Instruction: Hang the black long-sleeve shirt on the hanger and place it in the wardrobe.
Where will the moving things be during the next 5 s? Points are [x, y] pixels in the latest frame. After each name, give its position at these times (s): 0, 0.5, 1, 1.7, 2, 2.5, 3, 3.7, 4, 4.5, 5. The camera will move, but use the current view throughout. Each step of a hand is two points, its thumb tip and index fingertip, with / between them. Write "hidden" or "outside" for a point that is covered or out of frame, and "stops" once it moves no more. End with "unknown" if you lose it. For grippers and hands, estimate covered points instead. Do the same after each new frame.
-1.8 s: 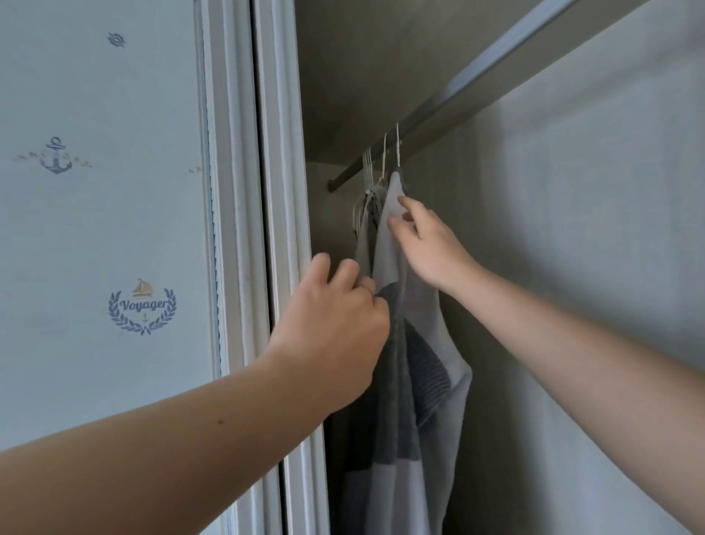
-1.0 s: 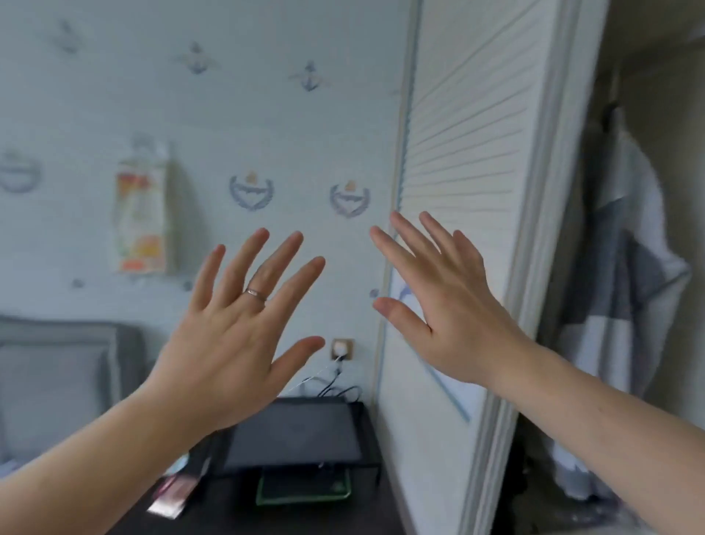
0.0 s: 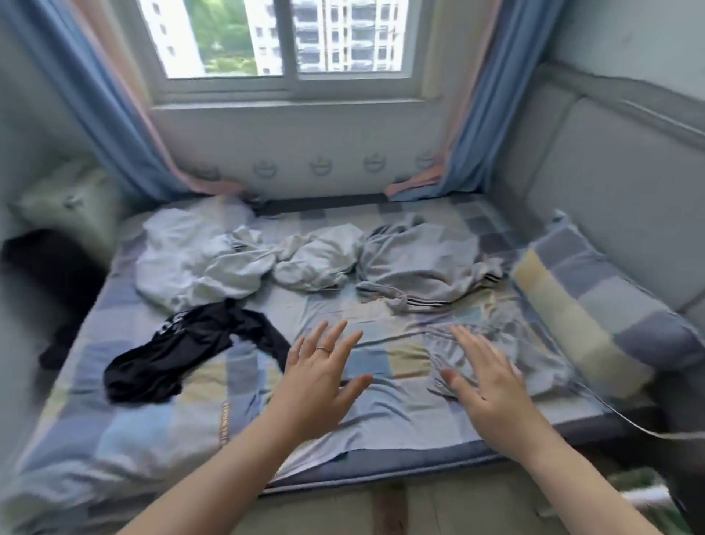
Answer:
black long-sleeve shirt: [187, 344] [187, 344] [187, 344] [178, 343] [171, 347] [200, 309] [293, 280] [338, 273] [347, 299] [358, 303] [349, 301]
left hand: [370, 373]/[359, 325] [293, 343]/[280, 331] [203, 382]/[197, 376] [178, 365]/[175, 361] [170, 371]/[172, 376] [161, 320]/[170, 325] [298, 268]/[297, 260] [321, 210]/[333, 198] [346, 254]/[330, 247] [338, 271]/[346, 266] [320, 238]/[325, 242]
right hand: [449, 371]/[445, 326] [353, 324]/[348, 309] [257, 353]/[253, 343] [200, 349]/[197, 344] [201, 336]/[201, 339] [246, 282]/[239, 291] [321, 228]/[310, 234] [360, 315]/[364, 320] [373, 263]/[366, 265] [374, 263]/[379, 256] [376, 304]/[374, 312]

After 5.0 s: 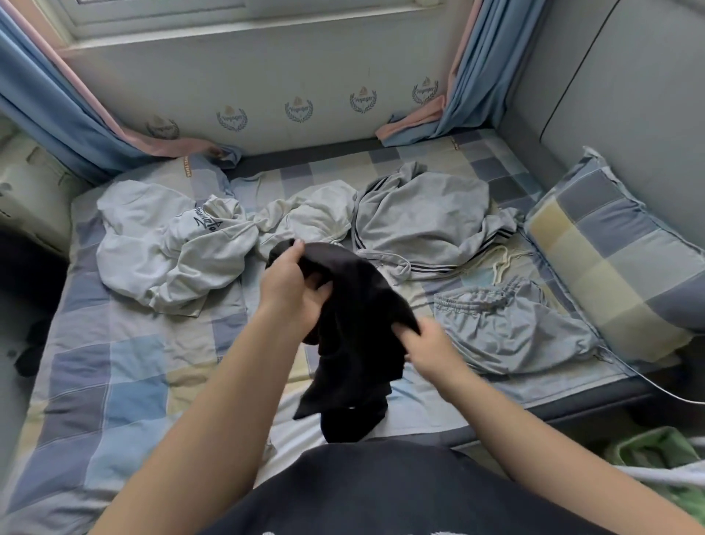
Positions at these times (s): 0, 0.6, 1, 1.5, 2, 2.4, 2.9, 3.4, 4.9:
black long-sleeve shirt: [355, 331] [396, 354] [382, 349] [351, 337] [362, 335] [377, 329] [358, 328] [369, 322] [398, 365]
left hand: [307, 245]/[316, 246] [381, 329]/[380, 332] [340, 262]/[345, 266] [252, 223]/[260, 229] [387, 310]/[373, 289] [345, 288]/[357, 275] [332, 264]/[354, 262] [344, 269]/[340, 258] [403, 343]/[399, 323]
right hand: [391, 324]/[389, 336] [400, 277]/[398, 280] [403, 287]/[411, 294] [435, 358]/[430, 363] [403, 278]/[399, 279] [404, 271]/[406, 261] [359, 362]/[372, 368] [406, 283]/[412, 304] [408, 261]/[403, 277]

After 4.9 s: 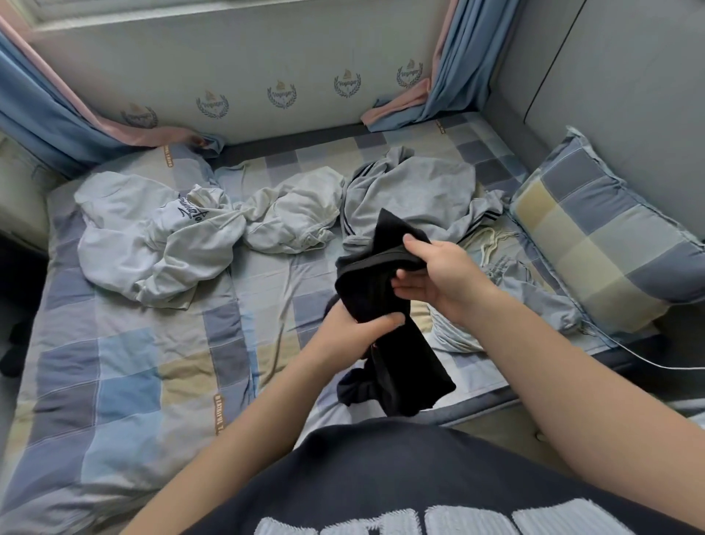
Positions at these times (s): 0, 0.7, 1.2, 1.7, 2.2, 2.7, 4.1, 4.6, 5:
black long-sleeve shirt: [394, 336] [376, 338] [327, 350] [276, 371] outside hidden hidden hidden hidden
left hand: [398, 317]/[394, 299] [361, 273]/[379, 261] [258, 301]/[282, 291] [234, 313]/[239, 320] [372, 398]/[363, 410] unknown
right hand: [401, 236]/[396, 251] [388, 298]/[404, 251] [412, 312]/[408, 308] [398, 378]/[401, 385] outside unknown

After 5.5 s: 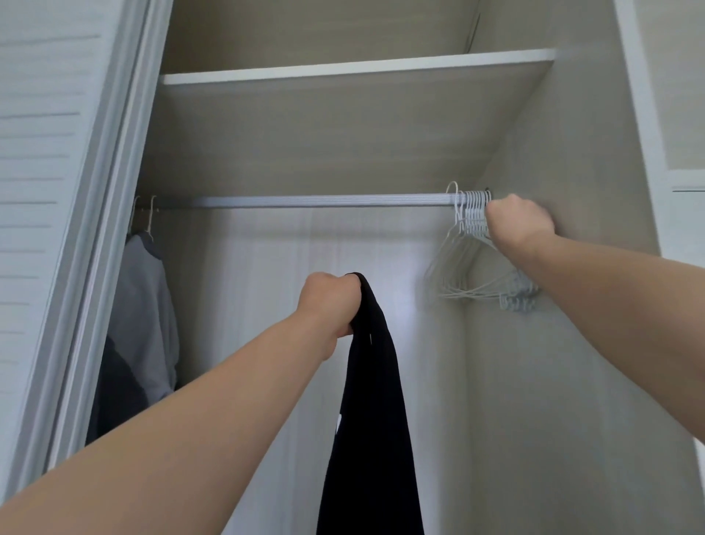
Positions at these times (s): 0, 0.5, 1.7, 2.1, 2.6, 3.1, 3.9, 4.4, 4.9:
black long-sleeve shirt: [372, 425] [389, 445] hidden hidden hidden hidden hidden hidden hidden
left hand: [352, 295]/[358, 297] [362, 298]/[369, 296] outside unknown

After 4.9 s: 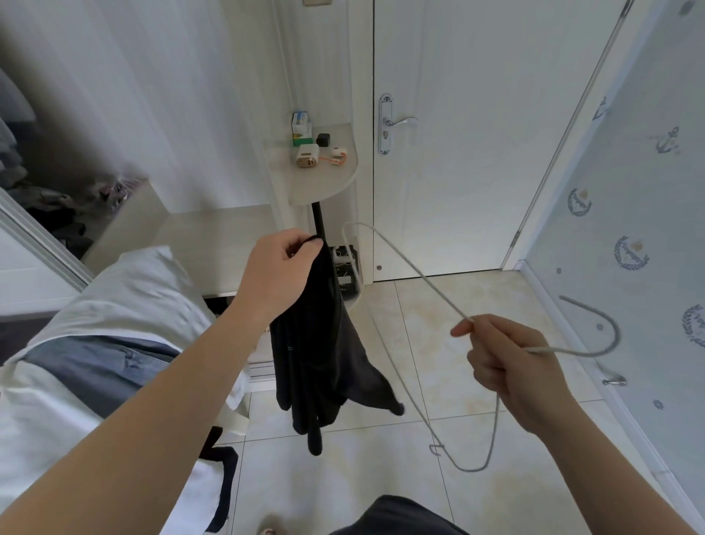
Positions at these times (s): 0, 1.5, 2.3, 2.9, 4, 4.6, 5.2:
black long-sleeve shirt: [319, 347] [345, 391] [317, 420] [324, 407] [335, 418] [361, 406] [371, 407]
white wire hanger: [452, 347] [417, 362] [353, 278] [342, 278] [327, 337] [398, 342] [410, 327]
left hand: [317, 237]/[322, 257] [339, 306]/[327, 312] [319, 283]/[323, 302] [322, 297]/[328, 315] [283, 343]/[277, 369] [282, 335]/[301, 335] [266, 343]/[269, 334]
right hand: [474, 322]/[454, 339] [410, 305]/[395, 338] [352, 359]/[347, 325] [341, 340]/[337, 315] [417, 350]/[428, 351] [390, 325]/[400, 338] [406, 302]/[414, 334]

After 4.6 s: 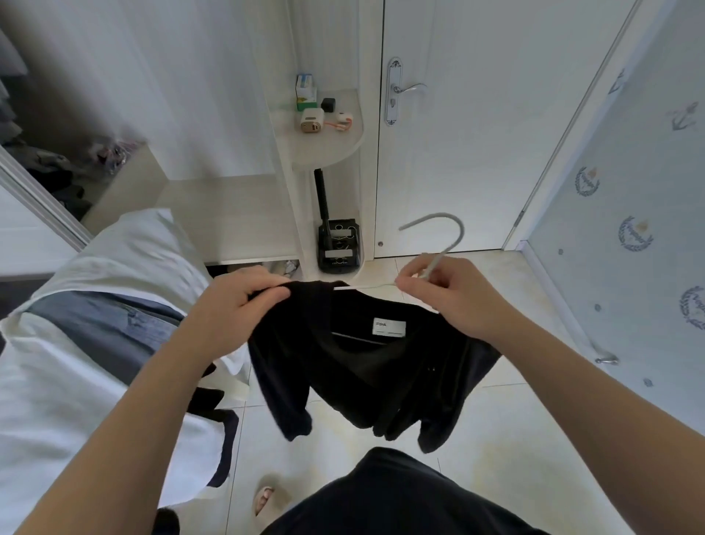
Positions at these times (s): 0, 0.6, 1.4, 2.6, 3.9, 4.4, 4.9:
black long-sleeve shirt: [363, 359] [373, 361] [373, 366] [317, 329] outside outside outside
white wire hanger: [402, 298] [415, 283] [392, 290] [311, 217] outside outside outside
left hand: [286, 289]/[305, 289] [269, 300]/[273, 290] [296, 283]/[301, 274] [217, 247]/[225, 238] outside outside outside
right hand: [395, 281]/[404, 294] [412, 258]/[419, 290] [385, 275]/[390, 300] [431, 256]/[440, 241] outside outside outside

